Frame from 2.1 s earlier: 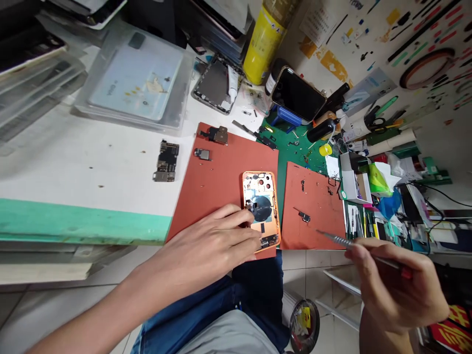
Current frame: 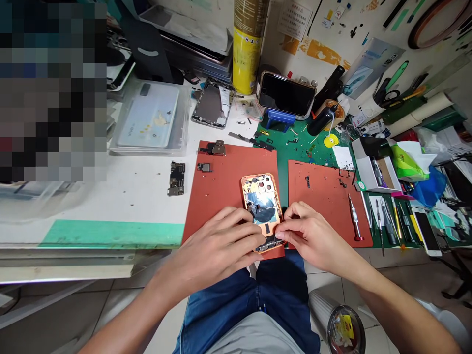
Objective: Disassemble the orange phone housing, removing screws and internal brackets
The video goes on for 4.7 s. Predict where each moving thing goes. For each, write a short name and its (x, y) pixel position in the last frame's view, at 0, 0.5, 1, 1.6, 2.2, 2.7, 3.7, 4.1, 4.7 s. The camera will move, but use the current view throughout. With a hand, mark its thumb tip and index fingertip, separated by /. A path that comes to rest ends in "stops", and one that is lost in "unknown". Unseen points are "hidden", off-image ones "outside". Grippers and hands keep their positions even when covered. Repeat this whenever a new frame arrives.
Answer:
small black internal bracket: (273, 239) (271, 240) (270, 241) (267, 241) (269, 240) (269, 239) (284, 234) stops
left hand: (262, 256)/(269, 240) (263, 256)/(269, 244) (264, 256)/(271, 247) (262, 253)/(274, 249) (264, 255)/(275, 249) (263, 255)/(275, 249) (266, 250)/(281, 241) stops
right hand: (279, 232)/(277, 241) (281, 232)/(274, 238) (283, 230)/(276, 240) (282, 230)/(278, 242) (282, 233)/(275, 240) (283, 232)/(275, 242) (294, 230)/(290, 234) (284, 235)/(287, 240) (285, 235)/(285, 238)

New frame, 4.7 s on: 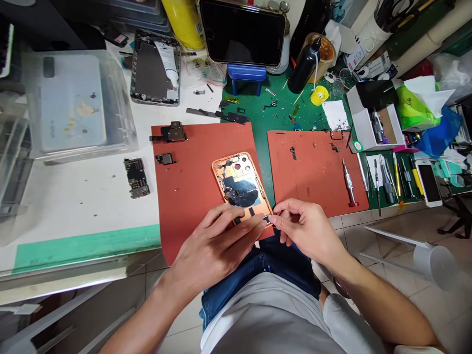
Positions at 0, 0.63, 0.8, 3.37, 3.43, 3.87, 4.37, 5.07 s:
silver precision screwdriver with red cap: (348, 183) (348, 183) (348, 183) (378, 186) (376, 185) (358, 176) (362, 190) (295, 231)
right hand: (270, 217)/(271, 219) (271, 216)/(272, 220) (274, 216)/(271, 221) (381, 181)/(379, 184) (377, 180)/(385, 180) (360, 172)/(375, 171) (365, 180)/(380, 178) (293, 219)/(311, 217)

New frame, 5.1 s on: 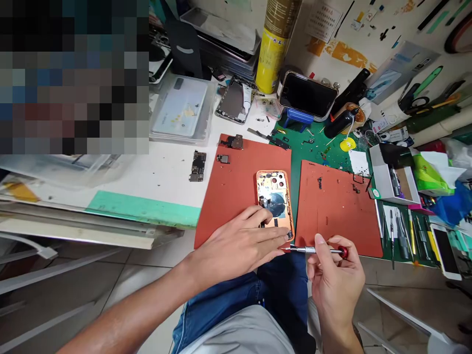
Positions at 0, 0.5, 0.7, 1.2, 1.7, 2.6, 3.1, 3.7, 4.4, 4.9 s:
silver precision screwdriver with red cap: (313, 251) (315, 251) (318, 254) (319, 256) (320, 260) (327, 244) (318, 239) (311, 236) (331, 242) (389, 230)
left hand: (284, 252)/(292, 236) (284, 249)/(291, 238) (282, 250)/(292, 238) (282, 250)/(294, 237) (284, 251)/(292, 236) (275, 244)/(290, 235) (274, 244)/(277, 244) (276, 245)/(272, 248) (276, 242)/(288, 236) (271, 240)/(294, 232)
right hand: (317, 238)/(329, 243) (317, 240)/(329, 246) (317, 242)/(332, 250) (315, 244)/(331, 251) (311, 254)/(331, 253) (316, 239)/(330, 237) (311, 239)/(308, 237) (309, 236)/(303, 232) (324, 242)/(325, 240) (392, 225)/(405, 231)

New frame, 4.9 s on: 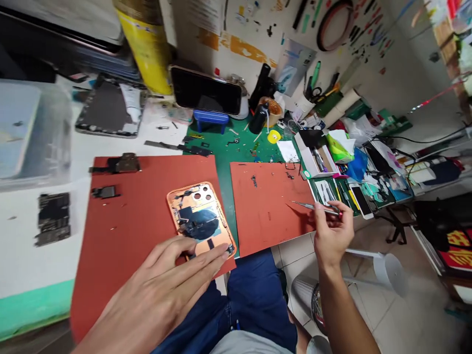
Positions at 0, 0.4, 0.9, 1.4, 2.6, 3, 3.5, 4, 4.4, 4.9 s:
silver precision screwdriver with red cap: (317, 207) (309, 204) (274, 255) (260, 261) (259, 262) (258, 264) (259, 270) (270, 272) (264, 256) (258, 254)
left hand: (206, 272)/(230, 250) (207, 278)/(231, 253) (222, 278)/(231, 253) (223, 279)/(232, 253) (222, 277)/(230, 257) (221, 275)/(231, 253) (221, 277)/(231, 253) (220, 277)/(231, 253) (217, 273)/(232, 252) (216, 272)/(230, 256)
right hand: (317, 203)/(328, 203) (309, 199)/(318, 200) (274, 249)/(286, 240) (257, 255)/(273, 247) (256, 260)/(270, 249) (255, 262)/(268, 252) (252, 273)/(267, 263) (264, 270)/(277, 261) (261, 257)/(260, 252) (256, 256)/(251, 257)

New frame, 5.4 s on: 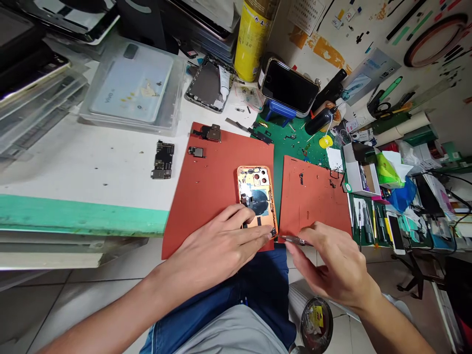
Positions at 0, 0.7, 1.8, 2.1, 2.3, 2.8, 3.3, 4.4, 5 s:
silver precision screwdriver with red cap: (301, 242) (302, 240) (345, 214) (346, 217) (322, 242) (296, 250) (296, 246) (325, 272) (301, 268)
right hand: (294, 244)/(293, 244) (294, 241)/(292, 244) (347, 212)/(350, 213) (350, 216)/(353, 218) (328, 236)/(334, 232) (302, 249)/(308, 242) (297, 245)/(304, 239) (322, 271)/(329, 262) (294, 270)/(313, 264)

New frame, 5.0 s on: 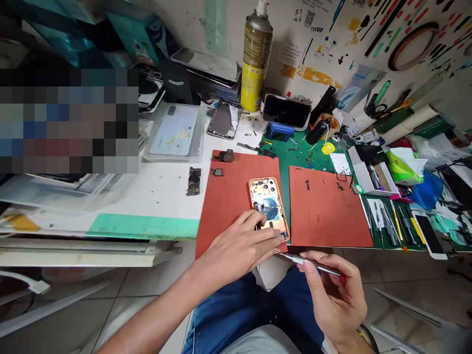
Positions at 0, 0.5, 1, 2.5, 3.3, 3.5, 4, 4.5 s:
silver precision screwdriver with red cap: (311, 265) (311, 266) (311, 267) (308, 246) (297, 238) (298, 240) (291, 241) (292, 240)
left hand: (278, 249)/(287, 237) (276, 250)/(288, 237) (276, 251)/(287, 236) (269, 242)/(285, 227) (262, 245)/(284, 229) stops
right hand: (306, 268)/(321, 259) (307, 269)/(321, 262) (304, 264)/(318, 261) (303, 244)/(305, 245) (288, 240)/(287, 238) (288, 239)/(293, 245) (294, 242)/(291, 248) (292, 243)/(289, 248)

